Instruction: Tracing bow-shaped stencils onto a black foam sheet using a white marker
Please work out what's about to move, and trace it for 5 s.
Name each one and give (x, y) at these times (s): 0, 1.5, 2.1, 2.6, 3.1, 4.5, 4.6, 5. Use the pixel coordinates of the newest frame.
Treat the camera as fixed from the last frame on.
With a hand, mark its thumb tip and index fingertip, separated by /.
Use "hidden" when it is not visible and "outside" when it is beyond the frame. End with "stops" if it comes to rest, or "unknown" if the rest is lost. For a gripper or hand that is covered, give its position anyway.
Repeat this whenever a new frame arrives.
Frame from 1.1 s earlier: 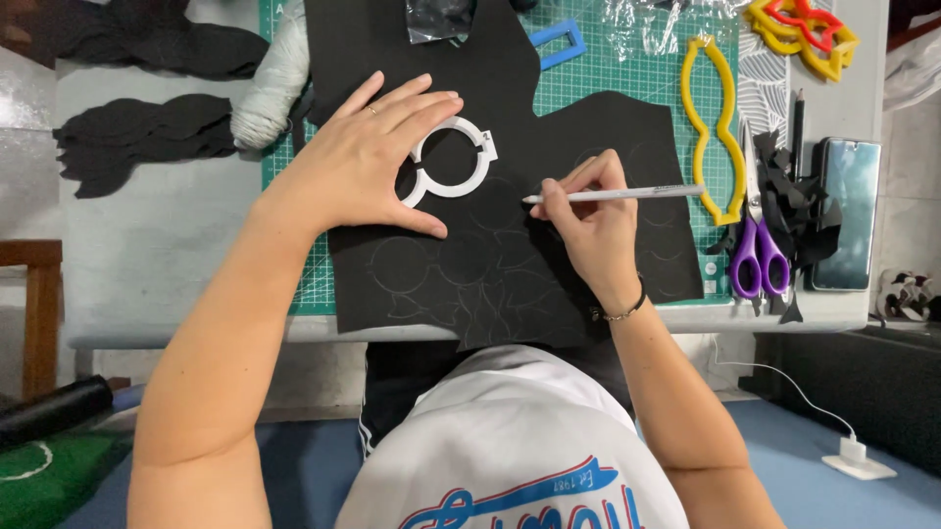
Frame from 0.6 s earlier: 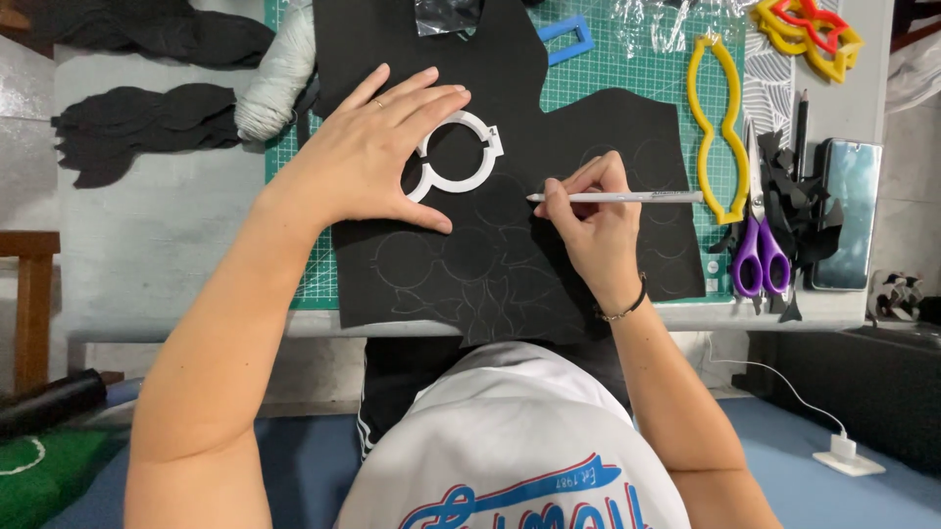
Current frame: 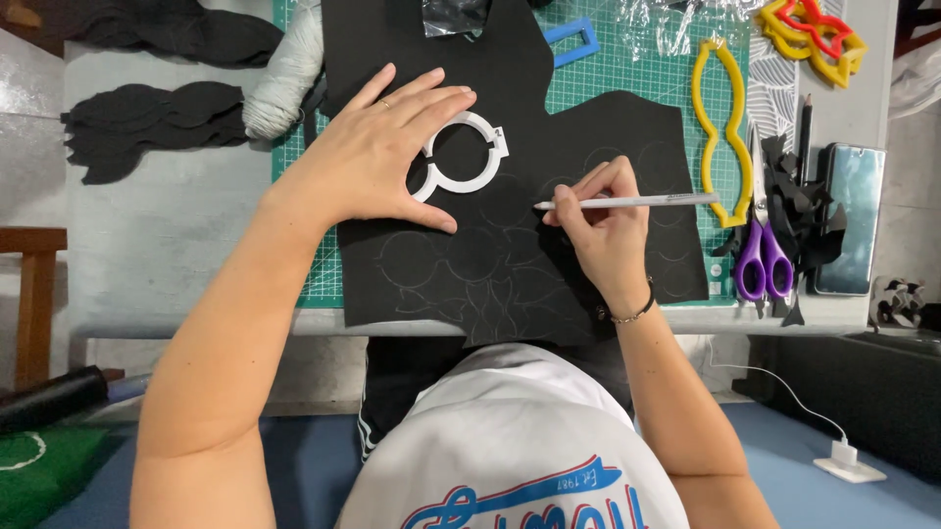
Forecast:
white marker pen: (626, 201) (598, 180) (564, 189) (558, 193) (562, 192) (719, 355) (704, 329) (873, 148)
white round glasses-shaped stencil: (432, 169) (423, 150) (419, 152) (419, 153) (420, 153) (566, 242) (632, 302) (844, 84)
left hand: (452, 233)/(470, 98) (442, 178)/(461, 114) (444, 195)/(460, 95) (442, 197)/(462, 93) (443, 196)/(462, 92) (547, 237)/(581, 174) (615, 309)/(646, 268) (613, 333)/(630, 297)
right hand: (560, 187)/(582, 201) (528, 166)/(554, 181) (495, 177)/(519, 188) (489, 182)/(515, 193) (493, 183)/(519, 197) (652, 341)/(695, 281) (625, 332)/(658, 258) (798, 132)/(882, 61)

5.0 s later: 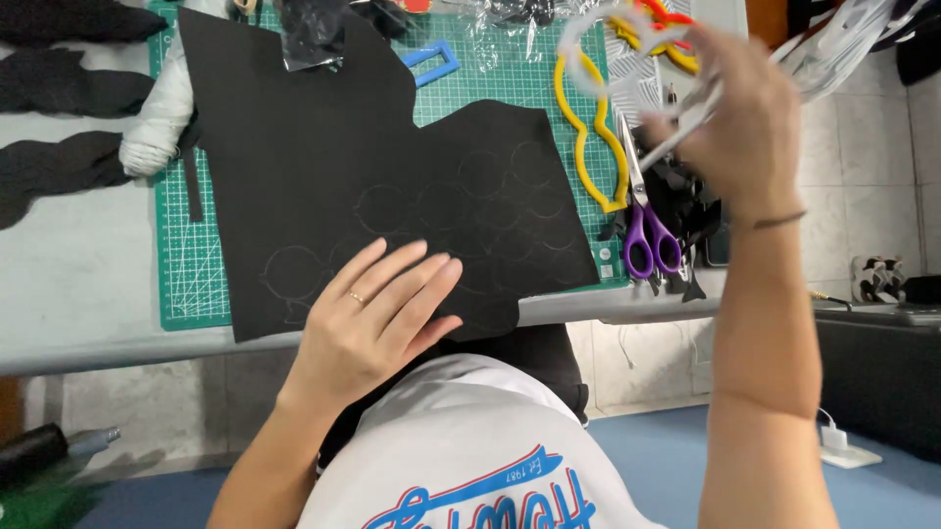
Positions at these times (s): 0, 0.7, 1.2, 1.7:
white marker pen: (703, 118) (667, 142) (637, 191) (631, 169)
white round glasses-shaped stencil: (647, 62) (659, 13) stops
left hand: (460, 309)/(456, 271) (364, 386)/(365, 376) (432, 374)/(433, 362) (465, 361)/(457, 288)
right hand: (642, 113)/(684, 39) (617, 144)/(637, 109) (587, 193)/(628, 150) (582, 167)/(624, 124)

